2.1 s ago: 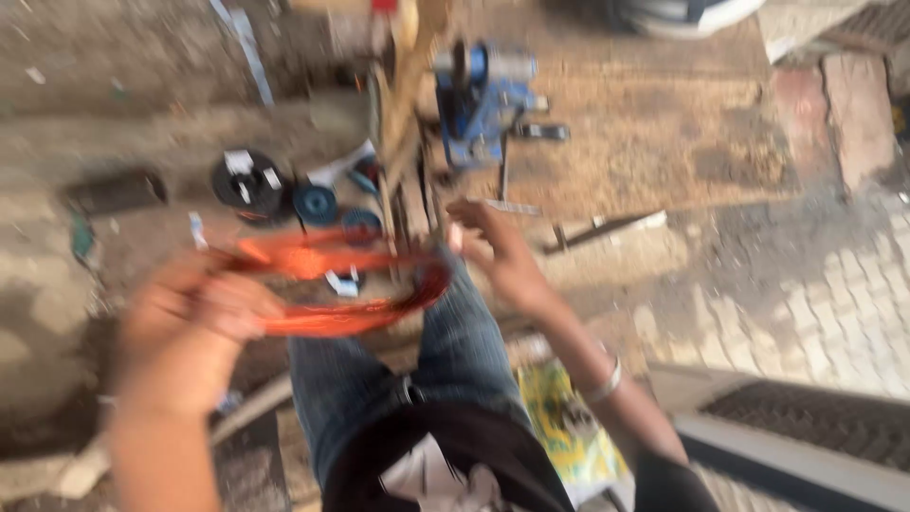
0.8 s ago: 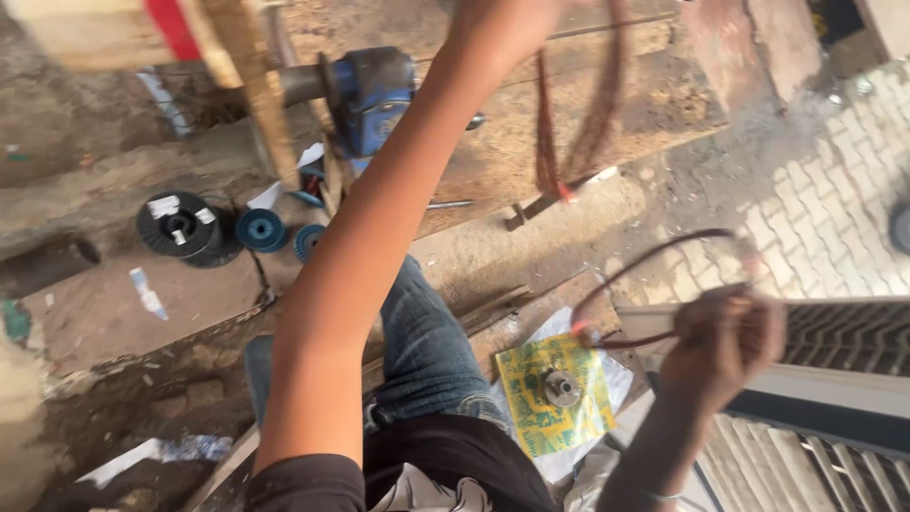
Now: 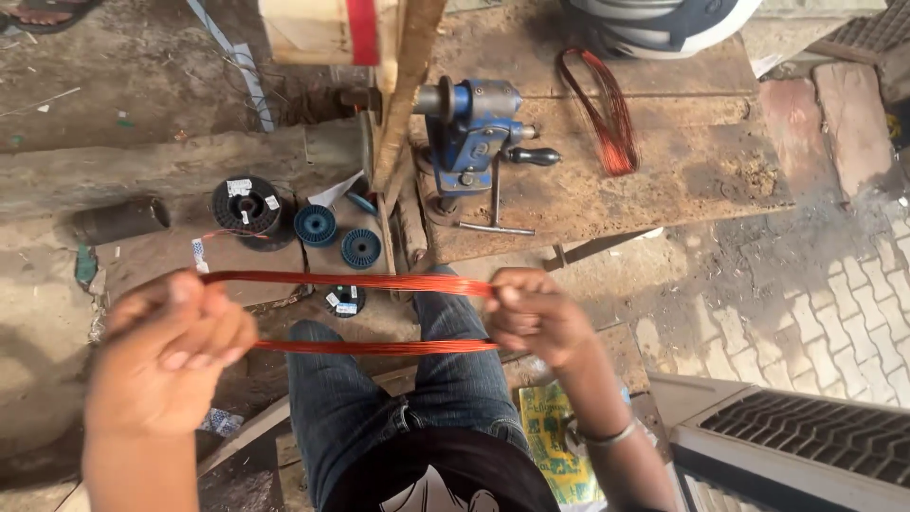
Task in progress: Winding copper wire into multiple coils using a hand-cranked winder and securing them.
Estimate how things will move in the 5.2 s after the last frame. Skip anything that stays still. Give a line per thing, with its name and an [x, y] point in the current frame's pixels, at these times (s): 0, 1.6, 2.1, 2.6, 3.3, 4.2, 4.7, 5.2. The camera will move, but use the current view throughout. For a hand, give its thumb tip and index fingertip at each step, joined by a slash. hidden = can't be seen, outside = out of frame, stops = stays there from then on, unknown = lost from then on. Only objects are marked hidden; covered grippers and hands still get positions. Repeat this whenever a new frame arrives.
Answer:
winder crank handle: [532, 156] [515, 168] [514, 164] [518, 165] [525, 186] [599, 122] [562, 50] [534, 93]
wooden winding arm with bobbins: [408, 85] [408, 85] [381, 86] [394, 84] [379, 115] [381, 87] [381, 93] [399, 95]
right hand: [505, 289]/[498, 306] [487, 183]/[506, 155] [485, 162]/[495, 164] [486, 167]/[501, 162] [487, 204]/[508, 182] [578, 82]/[580, 97] [522, 55]/outside [525, 115]/[508, 58]

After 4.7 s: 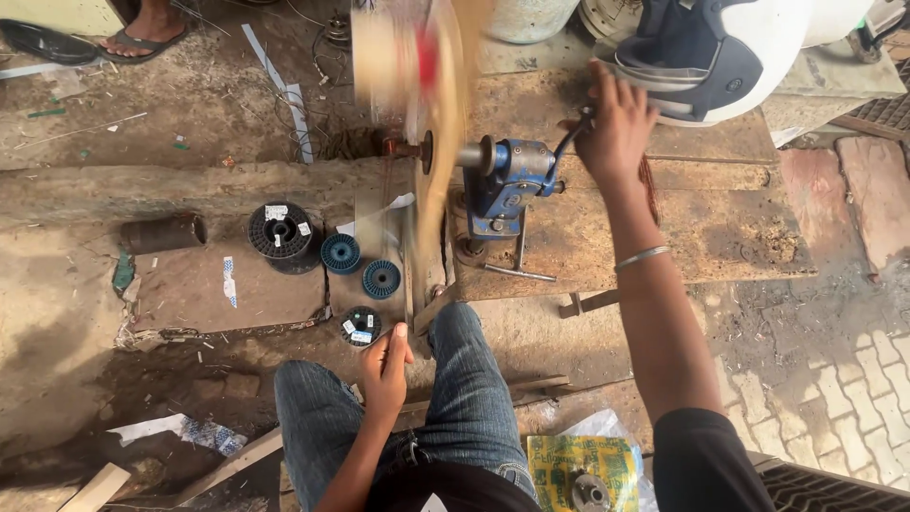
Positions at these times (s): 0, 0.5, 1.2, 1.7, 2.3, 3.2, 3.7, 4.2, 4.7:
winder crank handle: [597, 117] [567, 150] [554, 195] [552, 202] [552, 204] [553, 215] [549, 225] [550, 231] [553, 241]
wooden winding arm with bobbins: [441, 149] [450, 146] [441, 146] [438, 151] [435, 155] [446, 170] [435, 150] [447, 163] [441, 151]
copper wire winding: hidden hidden [390, 131] [387, 164] [385, 169] [395, 192] [387, 169] [387, 167] [395, 131]
left hand: [400, 329]/[407, 361] [396, 327]/[398, 363] [386, 303]/[401, 340] [384, 318]/[402, 355] [391, 315]/[412, 323] [390, 299]/[413, 332] [388, 314]/[392, 355] [396, 318]/[414, 350] [390, 299]/[396, 347]
right hand: [560, 118]/[600, 60] [557, 169]/[545, 118] [521, 210]/[538, 204] [519, 210]/[534, 212] [524, 208]/[535, 215] [523, 223]/[531, 209] [522, 221]/[539, 233] [520, 231]/[541, 238] [522, 236]/[541, 245]

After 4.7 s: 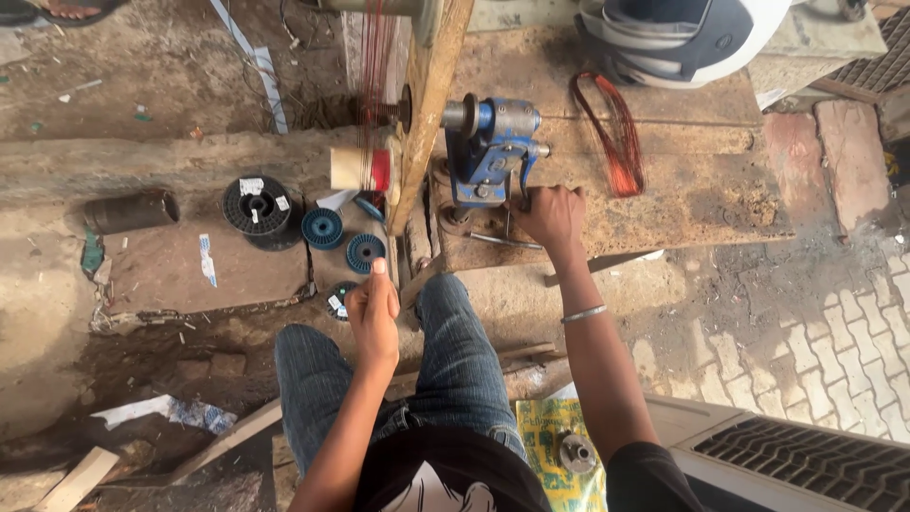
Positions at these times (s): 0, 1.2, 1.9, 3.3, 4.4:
winder crank handle: [540, 203] [554, 216] [587, 213] [562, 77] [594, 210]
wooden winding arm with bobbins: [424, 111] [419, 113] [451, 131] [425, 108] [429, 101]
copper wire winding: [374, 85] [367, 117] [383, 112] [390, 69] [383, 103]
left hand: [376, 265]/[384, 314] [373, 271]/[388, 315] [381, 294]/[399, 316] [386, 303]/[395, 333] [387, 301]/[396, 336]
right hand: [509, 200]/[528, 208] [523, 208]/[544, 223] [547, 202]/[569, 209] [548, 93]/[561, 47] [554, 198]/[570, 201]

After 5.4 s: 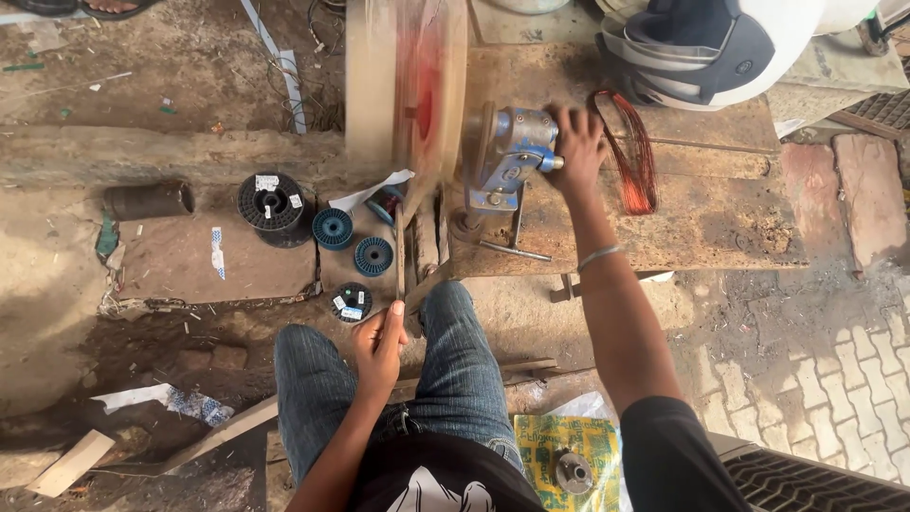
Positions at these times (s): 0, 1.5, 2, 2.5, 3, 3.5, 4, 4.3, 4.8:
winder crank handle: [569, 128] [575, 113] [570, 231] [642, 129] [573, 127] [581, 235] [635, 118] [592, 87] [557, 204]
copper wire winding: [412, 100] [400, 97] [390, 112] [404, 92] [414, 83] [409, 99] [418, 128] [408, 135] [395, 112]
right hand: [555, 155]/[564, 101] [560, 137]/[570, 85] [531, 234]/[549, 223] [626, 103]/[628, 93] [547, 152]/[558, 104] [543, 229]/[562, 224] [614, 98]/[620, 96] [569, 95]/[584, 52] [529, 204]/[544, 202]

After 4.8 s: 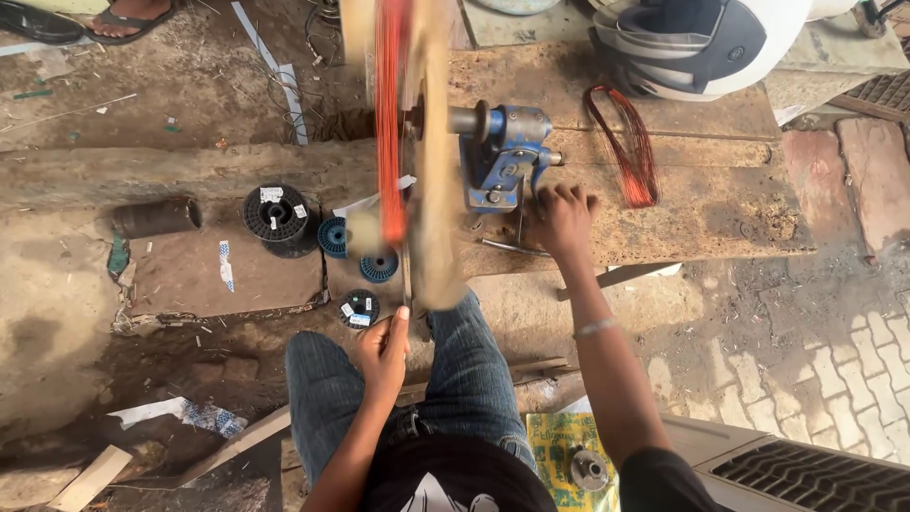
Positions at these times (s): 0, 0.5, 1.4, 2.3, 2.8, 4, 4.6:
winder crank handle: [555, 203] [632, 164] [554, 200] [591, 83] [552, 203] [557, 167] [635, 183]
copper wire winding: [390, 121] [404, 124] [391, 116] [403, 104] [392, 120] [419, 83] [416, 109]
right hand: [527, 204]/[542, 202] [606, 139]/[621, 152] [527, 197]/[541, 194] [558, 97]/[577, 55] [526, 201]/[543, 206] [531, 179]/[542, 161] [600, 161]/[605, 148]

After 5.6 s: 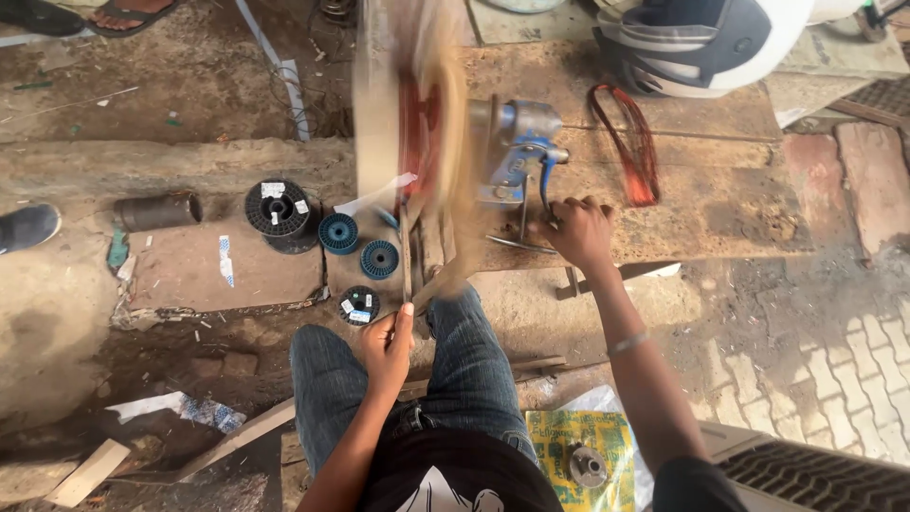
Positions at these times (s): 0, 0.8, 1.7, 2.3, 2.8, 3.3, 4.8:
winder crank handle: [569, 220] [589, 89] [561, 195] [558, 189] [554, 180] [554, 180] hidden
wooden winding arm with bobbins: [452, 131] [451, 125] [450, 125] [478, 106] [471, 93] [421, 121] [489, 104]
copper wire winding: [415, 128] [410, 124] [405, 128] [422, 87] [436, 90] [407, 89] hidden
left hand: [408, 310]/[410, 343] [395, 319]/[401, 357] [393, 270]/[409, 315] [370, 160]/[361, 97] [441, 70]/[434, 71] [379, 48]/[397, 48] [473, 31]/[456, 68]
right hand: [531, 223]/[550, 222] [561, 93]/[574, 65] [524, 208]/[536, 191] [504, 119]/[499, 103] unknown

